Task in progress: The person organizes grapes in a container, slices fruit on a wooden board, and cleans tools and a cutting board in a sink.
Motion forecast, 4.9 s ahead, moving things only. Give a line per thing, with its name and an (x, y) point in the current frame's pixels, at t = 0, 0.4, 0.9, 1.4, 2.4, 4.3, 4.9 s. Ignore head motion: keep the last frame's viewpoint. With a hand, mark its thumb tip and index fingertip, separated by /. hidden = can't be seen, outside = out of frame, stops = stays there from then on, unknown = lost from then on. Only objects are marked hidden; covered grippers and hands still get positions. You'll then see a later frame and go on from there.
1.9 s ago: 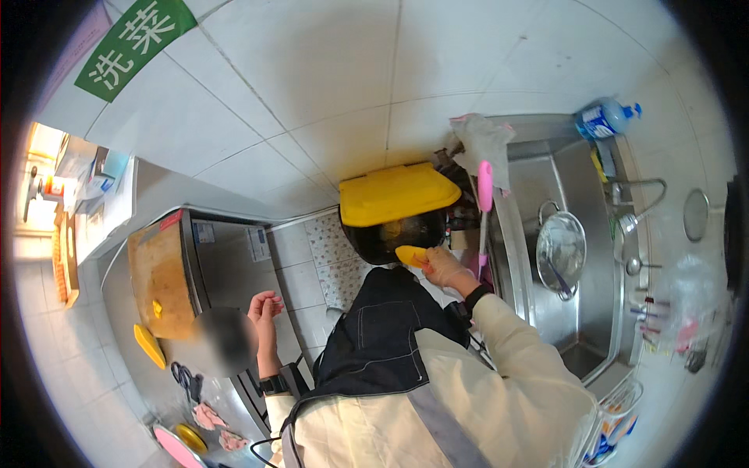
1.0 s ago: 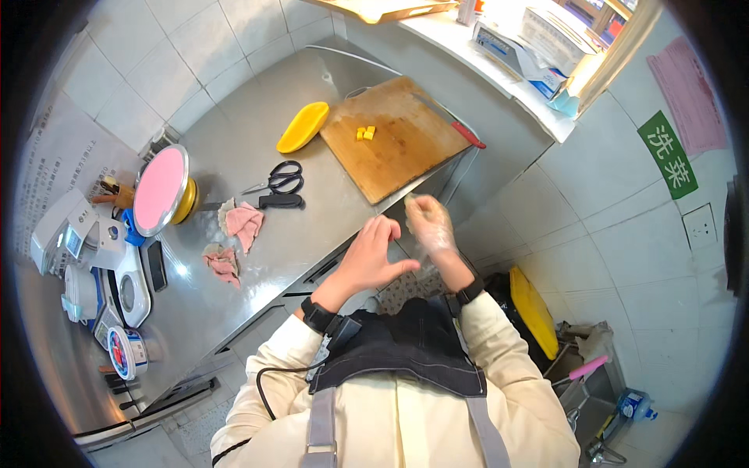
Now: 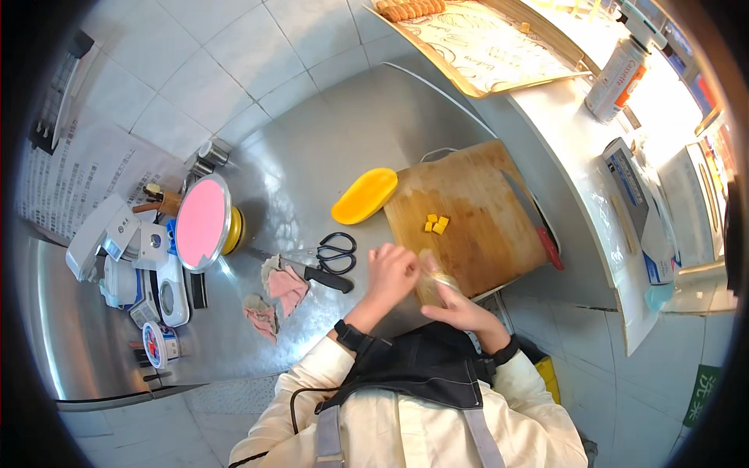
large mango half: (364, 195) (364, 195) (375, 189) (300, 323) (267, 385) (332, 306) (346, 296)
stained clear plastic glove: (434, 281) (465, 253) (519, 219) (523, 228) stops
steel fridge door: hidden hidden hidden hidden (404, 310) (498, 336) (488, 329)
left hand: (416, 269)/(410, 269) (417, 247)/(409, 196) (382, 213)/(359, 183) (324, 338)/(285, 318) (285, 400)/(253, 373) (330, 315)/(323, 279) (348, 313)/(333, 275)
right hand: (428, 303)/(433, 262) (489, 255)/(491, 242) (526, 251)/(537, 227) (478, 325)/(474, 322) (373, 348)/(375, 336) (481, 422)/(496, 421) (490, 420)/(506, 414)

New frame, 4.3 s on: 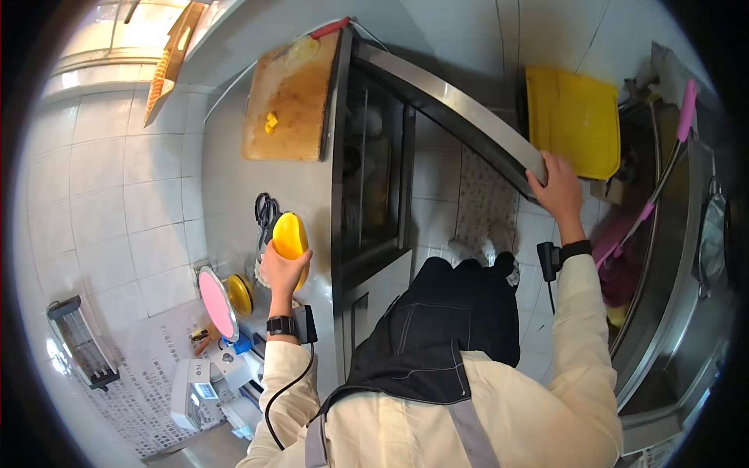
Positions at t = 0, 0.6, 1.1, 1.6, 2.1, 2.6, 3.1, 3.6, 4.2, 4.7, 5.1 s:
large mango half: (290, 243) (290, 227) (288, 238) stops
steel fridge door: (451, 111) (375, 91) stops
clear plastic bag: hidden hidden hidden outside outside (133, 52) (160, 199) (201, 220) (221, 230) (209, 190) (194, 153)
left hand: (307, 253)/(275, 239) (316, 237)/(282, 230) (183, 117)/(203, 103) outside outside (128, 76)/(123, 76) (166, 198)/(160, 208) (214, 268)/(208, 266) (222, 251)/(224, 242) (212, 218)/(217, 200) (167, 186)/(169, 169)
right hand: (533, 171)/(545, 151) (530, 155)/(532, 130) unknown

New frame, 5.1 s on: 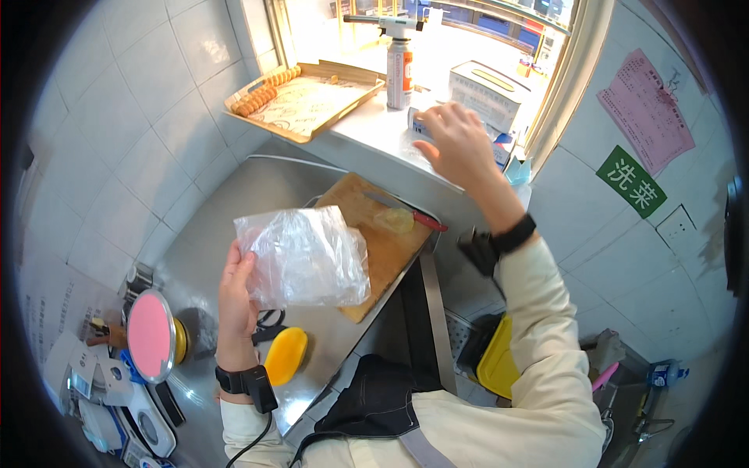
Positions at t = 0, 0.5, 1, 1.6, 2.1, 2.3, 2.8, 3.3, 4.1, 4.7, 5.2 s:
white tissue box: (487, 94) (487, 94) (488, 53) (481, 93) (477, 101) stops
clear plastic bag: (304, 257) (330, 157) (390, 91) (412, 104) hidden hidden hidden hidden hidden hidden hidden
clear plastic bag: hidden (517, 112) (507, 112) (492, 143) (379, 212) (330, 248) (266, 337) (263, 396) (272, 412) (297, 412) (320, 345)
left hand: (252, 255)/(258, 233) (277, 147)/(285, 135) (348, 72)/(353, 67) (399, 90)/(404, 87) (370, 201)/(363, 173) (309, 248)/(298, 226) (225, 351)/(229, 341) (234, 382)/(232, 373) (279, 423)/(270, 416) (239, 403)/(250, 398) (325, 379)/(334, 380)
right hand: (423, 142)/(422, 121) (534, 66)/(524, 73) (495, 79)/(512, 71) (488, 107)/(493, 105) (366, 173)/(371, 136) (367, 237)/(363, 200) (300, 308)/(307, 308) (281, 390)/(269, 377) (281, 414)/(284, 414) (311, 376)/(307, 411) (302, 357)/(290, 317)

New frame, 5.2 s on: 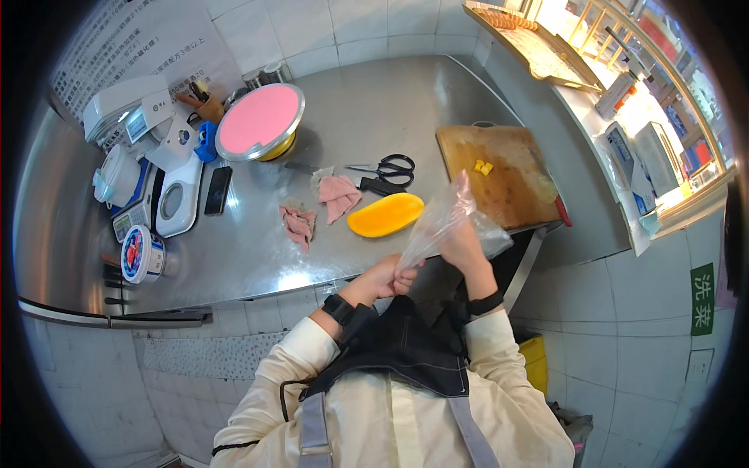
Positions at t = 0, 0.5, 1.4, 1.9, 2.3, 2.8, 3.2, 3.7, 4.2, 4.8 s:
large mango half: (385, 215) (378, 218) (394, 191) (420, 203) (405, 258) (391, 231) (387, 254) (420, 261) (409, 307) (421, 259)
steel fridge door: (521, 271) (521, 271) (521, 271) (521, 271) (521, 271) (521, 271) (521, 271) (521, 271) (500, 300) (511, 312)
clear plastic bag: (451, 225) (430, 219) (403, 225) (414, 251) (379, 286) (402, 228) (397, 233) (440, 255) (417, 307) (425, 261)
left hand: (415, 260)/(422, 266) (369, 245)/(380, 250) (407, 253)/(357, 195) (382, 259)/(386, 250) (384, 218)/(389, 215) (364, 213)/(370, 216) (389, 185)/(397, 168) (410, 262)/(428, 252) (411, 298)/(415, 301) (425, 250)/(424, 251)
right hand: (439, 219)/(457, 180) (395, 207)/(413, 191) (396, 194)/(395, 186) (446, 199)/(417, 192) (403, 247)/(395, 232) (469, 186)/(436, 209) (422, 218)/(411, 213) (476, 220)/(473, 208) (441, 334)/(467, 321) (477, 388)/(501, 377)

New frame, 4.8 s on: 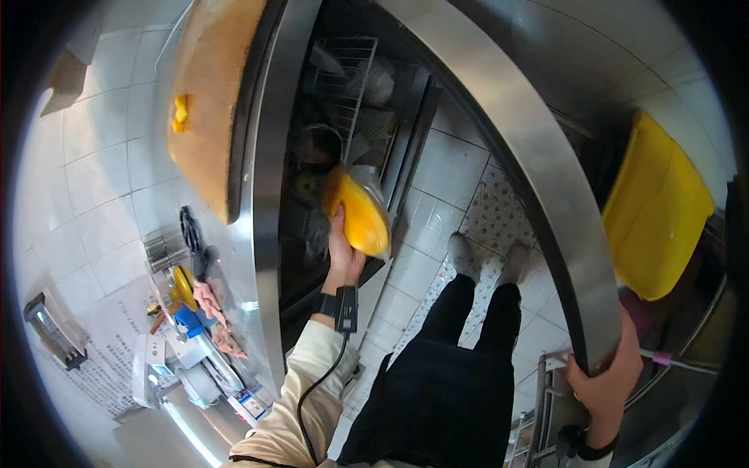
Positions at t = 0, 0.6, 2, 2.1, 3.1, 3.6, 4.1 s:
large mango half: (357, 213) (341, 117) hidden hidden hidden hidden hidden
stained clear plastic glove: outside outside outside outside (171, 135) (154, 153) (176, 83)
steel fridge door: (532, 164) (525, 118) (285, 293) (285, 293) hidden hidden hidden
clear plastic bag: (363, 208) (343, 116) hidden hidden hidden hidden hidden
left hand: (338, 207)/(351, 199) (333, 113)/(327, 111) (274, 351)/(278, 345) (271, 349)/(274, 342) (131, 171)/(151, 153) (147, 203)/(146, 188) (178, 206)/(186, 195)
right hand: (579, 356)/(620, 304) (586, 359)/(624, 305) (337, 309)/(337, 292) (326, 299)/(324, 283) (134, 128)/(147, 139) (92, 148)/(79, 156) (73, 123)/(93, 128)

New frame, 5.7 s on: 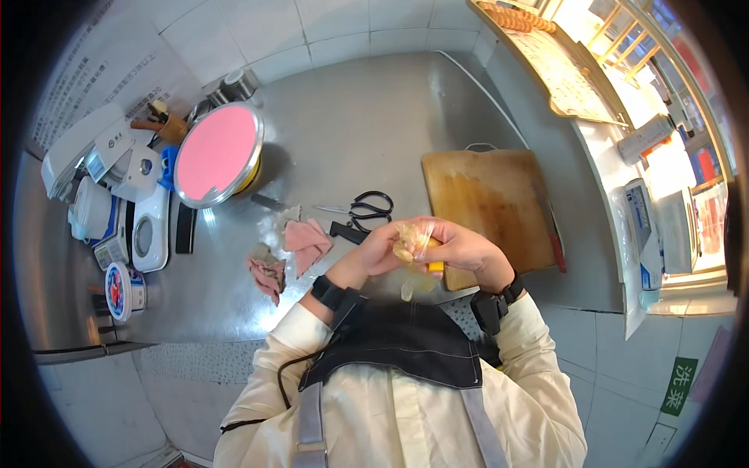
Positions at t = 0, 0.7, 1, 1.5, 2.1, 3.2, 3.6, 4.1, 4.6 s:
stained clear plastic glove: (413, 248) (406, 240) (417, 225) (285, 182) (218, 159) (202, 176) stops
small mango cubes: (431, 257) (410, 237) (417, 225) (285, 181) (219, 160) (202, 176) stops
red-handled knife: (550, 229) (550, 229) (550, 229) (550, 229) (537, 254) (453, 454) (452, 424) (422, 359) (356, 311)
small dark grape: hidden hidden hidden hidden hidden (426, 326) (402, 388) (377, 389) (348, 345)
left hand: (411, 219)/(438, 227) (390, 226)/(406, 228) (412, 246)/(410, 246) (278, 184)/(280, 174) (212, 162)/(191, 155) (420, 328)/(432, 319) (397, 394)/(405, 379) (372, 397)/(379, 381) (347, 348)/(351, 340)
right hand: (417, 256)/(403, 244) (413, 235)/(406, 230) (434, 208)/(424, 205) (470, 213)/(475, 198) (533, 278)/(540, 269) (428, 467)/(441, 465) (441, 418)/(434, 418) (409, 352)/(397, 352) (365, 302)/(354, 302)

